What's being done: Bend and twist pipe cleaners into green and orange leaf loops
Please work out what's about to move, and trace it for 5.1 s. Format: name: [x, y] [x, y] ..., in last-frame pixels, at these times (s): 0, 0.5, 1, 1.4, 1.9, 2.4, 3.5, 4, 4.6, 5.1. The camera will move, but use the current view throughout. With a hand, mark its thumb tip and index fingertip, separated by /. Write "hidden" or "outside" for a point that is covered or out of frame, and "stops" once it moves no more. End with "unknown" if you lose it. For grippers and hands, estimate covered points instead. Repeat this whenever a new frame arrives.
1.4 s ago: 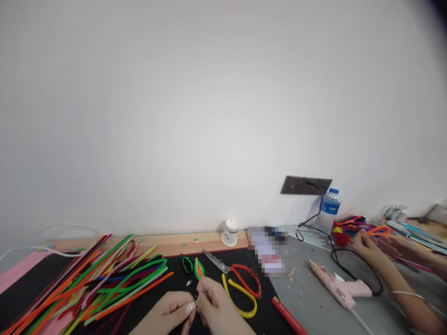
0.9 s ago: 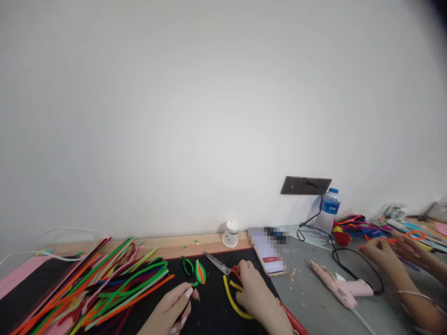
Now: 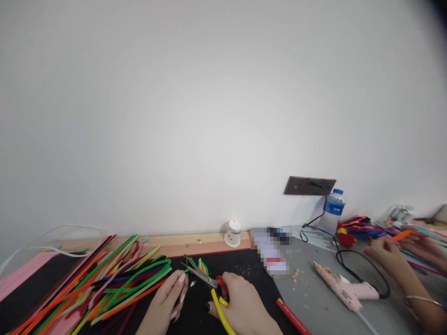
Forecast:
red and yellow handled scissors: [217, 288] [213, 293] [213, 293] [212, 292] [213, 294] [215, 300] [228, 273] stops
small green pipe cleaner leaf loop: hidden hidden hidden hidden hidden [171, 318] [190, 284] [203, 303] [202, 296] [199, 297]
left hand: [187, 275]/[187, 287] [190, 280]/[191, 283] [189, 281]/[189, 274] [188, 279]/[190, 273] [190, 281]/[191, 282] [190, 287]/[184, 306] [194, 286]/[199, 277] [206, 303]/[205, 289] [199, 290]/[193, 310] [199, 292]/[197, 303]
right hand: [215, 310]/[225, 295] [209, 317]/[222, 305] [209, 318]/[221, 306] [210, 317]/[221, 303] [215, 310]/[222, 310] [223, 316]/[226, 319] [236, 283]/[234, 273] [212, 299]/[211, 311] [214, 292]/[211, 301] [209, 301]/[206, 307]

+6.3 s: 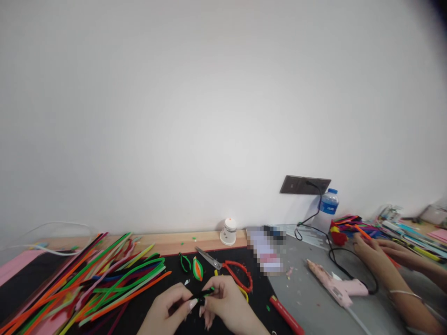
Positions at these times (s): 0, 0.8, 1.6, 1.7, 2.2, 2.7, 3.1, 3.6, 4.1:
small green pipe cleaner leaf loop: [203, 294] [199, 297] [199, 291] [198, 292] [196, 297] [193, 293] [190, 293] [183, 287] [181, 286]
left hand: [195, 300]/[191, 315] [192, 294]/[186, 311] [195, 292]/[186, 319] [194, 291]/[187, 313] [193, 296]/[179, 321] [188, 285]/[180, 315] [187, 284]/[178, 312] [193, 286]/[187, 309] [191, 284]/[188, 303]
right hand: [199, 302]/[202, 292] [194, 302]/[200, 299] [207, 281]/[209, 300] [207, 283]/[207, 301] [198, 288]/[202, 307] [200, 285]/[198, 306] [200, 290]/[198, 308] [195, 296]/[194, 316] [194, 297]/[190, 317]

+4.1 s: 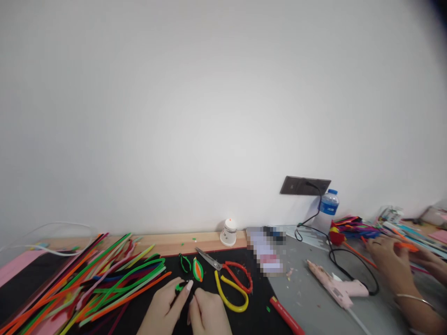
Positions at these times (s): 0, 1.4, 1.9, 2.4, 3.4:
small green pipe cleaner leaf loop: [181, 287] [190, 263] stops
bright green pipe cleaner: [132, 285] hidden hidden [191, 281] [184, 320]
right hand: [194, 298]/[191, 318] [203, 279]/[197, 291] [203, 282]/[197, 297] [198, 291]/[197, 286] [212, 276]/[214, 291]

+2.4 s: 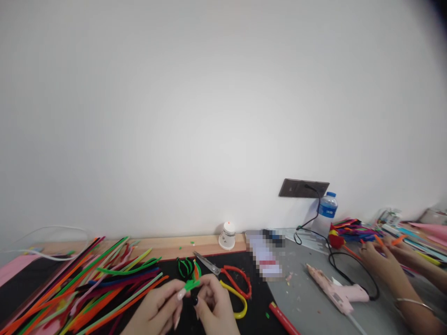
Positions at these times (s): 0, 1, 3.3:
bright green pipe cleaner: [189, 286] [181, 327] [194, 314]
left hand: [184, 291]/[187, 301] [191, 291]/[189, 312] unknown
right hand: [196, 296]/[195, 291] [211, 281]/[212, 297] [203, 300]/[201, 306]

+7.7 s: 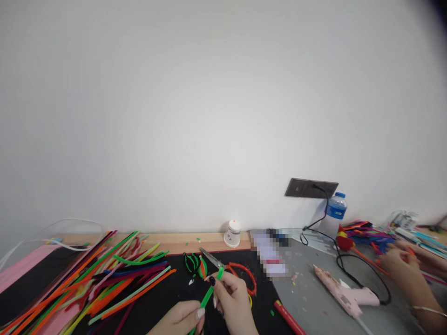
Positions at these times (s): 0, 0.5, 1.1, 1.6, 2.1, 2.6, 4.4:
bright green pipe cleaner: [207, 298] [203, 301] [200, 294] [199, 293] [197, 298] [201, 291] [184, 280]
pale mint green pipe cleaner: [132, 293] [132, 293] [132, 293] [132, 293] [132, 293] [132, 293] [171, 253]
right hand: [212, 278]/[206, 286] [202, 299]/[202, 293] [198, 301]/[192, 305] [197, 299]/[203, 308] [198, 298]/[202, 308] [202, 305]/[200, 311] [195, 267]/[188, 267]

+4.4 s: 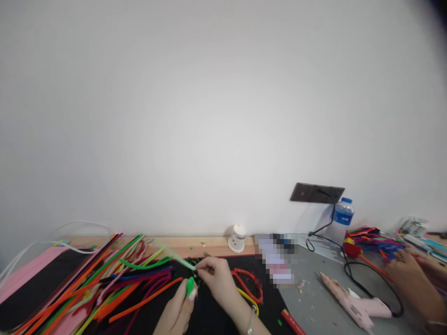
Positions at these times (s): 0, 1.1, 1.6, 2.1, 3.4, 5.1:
bright green pipe cleaner: [190, 286] [185, 277] [189, 299] hidden hidden hidden
pale mint green pipe cleaner: [178, 259] [204, 282] [181, 295] [177, 298] [182, 300] [203, 315]
left hand: [196, 290]/[198, 285] [192, 282]/[191, 289] [190, 290]/[187, 301] [191, 288]/[189, 301] [196, 288]/[190, 306] unknown
right hand: [200, 272]/[193, 272] [232, 288]/[225, 293] [212, 302]/[212, 301] [209, 301]/[210, 303] [214, 290]/[216, 300] [212, 308]/[213, 308]

